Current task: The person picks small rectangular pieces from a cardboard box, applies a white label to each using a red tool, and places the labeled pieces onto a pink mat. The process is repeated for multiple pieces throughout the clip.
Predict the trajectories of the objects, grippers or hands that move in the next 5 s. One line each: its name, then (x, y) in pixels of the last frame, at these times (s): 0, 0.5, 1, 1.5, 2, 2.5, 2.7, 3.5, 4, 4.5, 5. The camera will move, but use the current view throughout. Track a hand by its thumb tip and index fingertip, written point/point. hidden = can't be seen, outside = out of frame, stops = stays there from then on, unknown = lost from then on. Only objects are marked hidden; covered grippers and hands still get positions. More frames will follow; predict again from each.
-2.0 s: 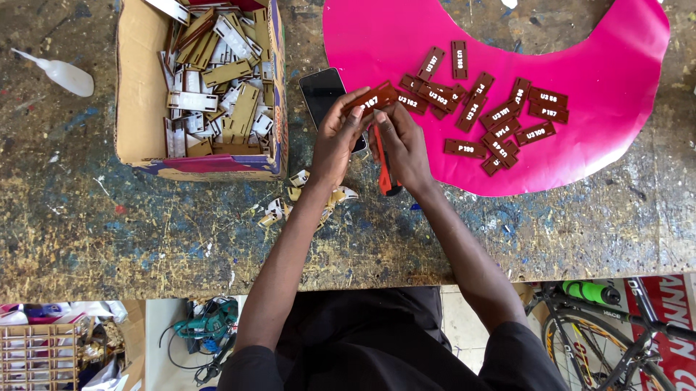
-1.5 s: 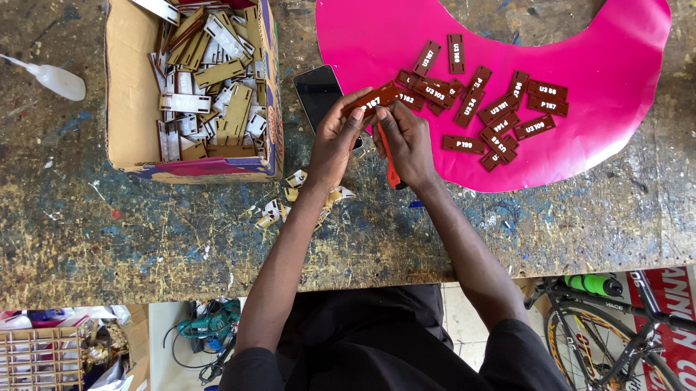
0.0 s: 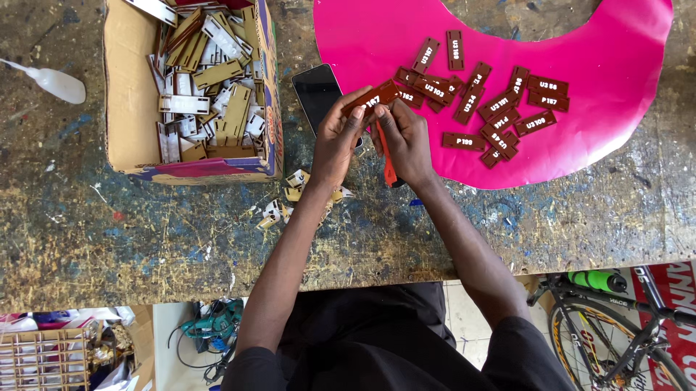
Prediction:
brown tag marked P 167: (371, 101) (371, 99) (353, 90) (346, 88) (348, 89) (339, 86) (334, 83) (372, 98) stops
left hand: (365, 104)/(372, 78) (363, 106)/(370, 82) (342, 101)/(350, 79) (336, 100)/(341, 78) (337, 100)/(342, 77) (326, 97)/(332, 73) (321, 96)/(326, 72) (361, 108)/(366, 82) (365, 109)/(370, 83) stops
right hand: (383, 107)/(371, 120) (383, 105)/(368, 119) (378, 110)/(367, 125) (373, 116)/(362, 130) (376, 113)/(365, 123) (365, 129)/(366, 117) (363, 131)/(363, 122) (382, 107)/(373, 121) stops

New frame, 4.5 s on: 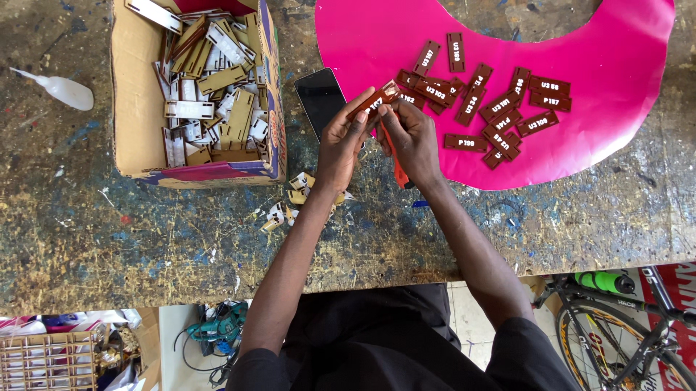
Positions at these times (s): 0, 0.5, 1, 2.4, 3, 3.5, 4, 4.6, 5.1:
brown tag marked P 167: (376, 101) (374, 104) (374, 105) (378, 102) (378, 102) (374, 98) (380, 101) (381, 106) (364, 93)
red utility knife: (396, 153) (396, 153) (394, 152) (394, 146) (394, 147) (393, 146) (395, 148) (396, 148) (395, 137)
left hand: (367, 112)/(372, 86) (368, 113)/(373, 90) (367, 112)/(372, 89) (367, 113)/(371, 87) (367, 114)/(371, 87) (358, 111)/(365, 83) (364, 114)/(372, 85) (366, 116)/(374, 91) (347, 109)/(354, 78)

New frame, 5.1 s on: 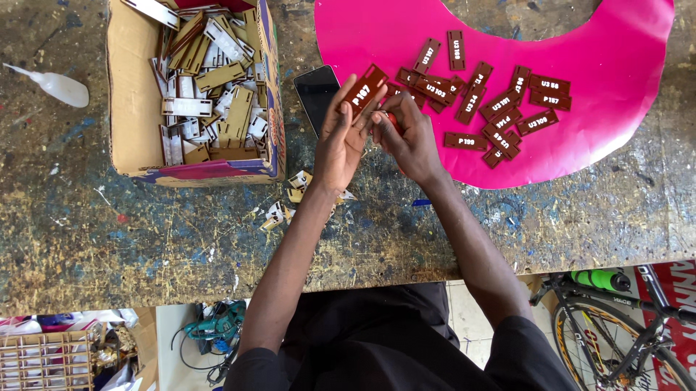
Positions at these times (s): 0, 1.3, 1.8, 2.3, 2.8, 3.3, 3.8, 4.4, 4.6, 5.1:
left hand: (348, 106)/(354, 75) (339, 101)/(343, 72) (346, 105)/(350, 74) (341, 102)/(343, 70) (341, 103)/(343, 75) (339, 101)/(341, 70) (344, 103)/(345, 71) stops
right hand: (376, 115)/(377, 117) (369, 131)/(373, 130) (368, 130)/(362, 118) (372, 128)/(370, 122) (372, 128)/(368, 114) (371, 128)/(367, 120) (372, 129)/(364, 106) (372, 125)/(363, 112) (373, 127)/(366, 108) (371, 129)/(362, 104)

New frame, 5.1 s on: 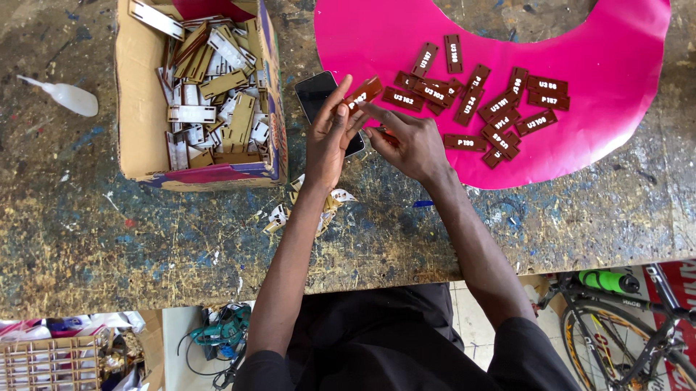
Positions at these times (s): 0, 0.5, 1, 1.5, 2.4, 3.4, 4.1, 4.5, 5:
brown tag marked P 167: (361, 97) (364, 97) (365, 98) (363, 94) (366, 103) (427, 94) stops
red utility knife: (391, 138) (393, 137) (392, 138) (392, 139) (417, 138) (452, 144) (441, 138) (415, 113) (398, 117)
left hand: (347, 105)/(349, 75) (346, 106)/(349, 77) (351, 105)/(354, 78) (343, 106)/(348, 77) (347, 107)/(355, 86) (372, 123)/(372, 121) (247, 104)/(244, 110) (249, 108)/(250, 102) (210, 101)/(227, 95)
right hand: (371, 132)/(362, 108) (372, 134)/(366, 107) (370, 135)/(365, 116) (367, 135)/(359, 120) (390, 104)/(404, 88) (440, 84)/(448, 96) (425, 86)/(443, 72) (390, 107)/(408, 85) (379, 116)/(391, 99)

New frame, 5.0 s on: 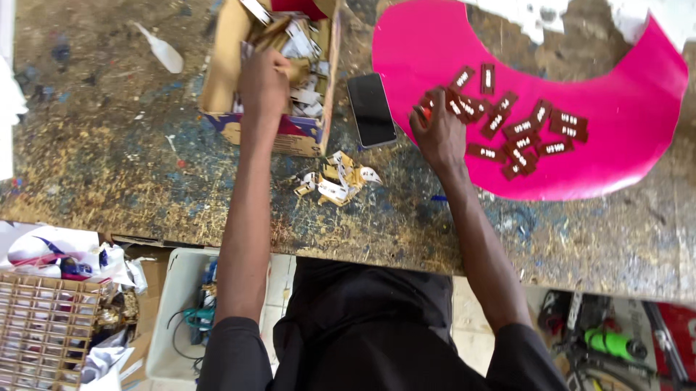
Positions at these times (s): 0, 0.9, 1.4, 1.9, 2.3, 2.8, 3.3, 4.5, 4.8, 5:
red utility knife: (430, 117) (397, 190) (423, 183) (419, 141) (421, 144) (429, 140) (437, 128) stops
tag covered in white paper: (291, 71) (432, 75) (403, 82) (402, 101) (410, 96) (390, 85) (400, 85) stops
clump of peeled paper scraps: (337, 179) (335, 184) (332, 200) stops
left hand: (276, 71)/(291, 70) (433, 68)/(434, 69) (397, 78)/(398, 78) (413, 110)/(407, 92) (416, 102)/(415, 98) (404, 101)/(399, 76) (415, 98)/(418, 90) stops
right hand: (413, 113)/(426, 100) (358, 185)/(373, 183) (390, 160)/(387, 153) (431, 104)/(428, 102) (425, 101)/(423, 108) (423, 104)/(416, 108) (423, 102)/(422, 115) stops

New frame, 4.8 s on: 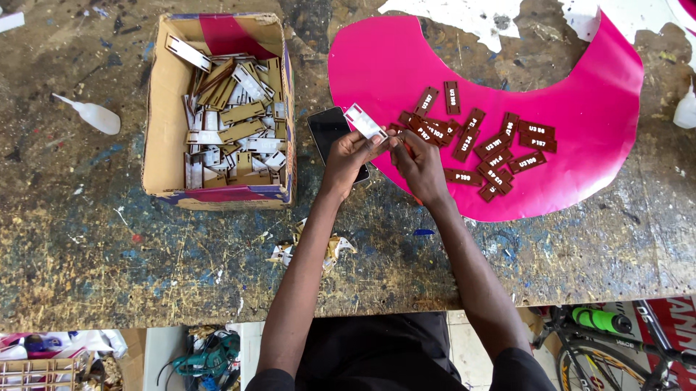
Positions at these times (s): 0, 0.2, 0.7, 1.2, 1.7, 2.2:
red utility knife: (410, 172) (411, 171) (415, 163) (412, 158) (415, 155) (403, 158)
tag covered in white paper: (367, 124) (367, 127) (373, 130) (357, 124) (380, 131) (375, 131)
left hand: (385, 135)/(386, 127) (388, 137)/(388, 128) (394, 141)/(393, 128) (368, 128)/(367, 116) (384, 135)/(379, 116) (384, 135)/(381, 117)
right hand: (392, 140)/(390, 157) (394, 139)/(392, 157) (396, 139)/(398, 155) (383, 149)/(393, 144) (389, 146)/(398, 143) (384, 157)/(385, 156)

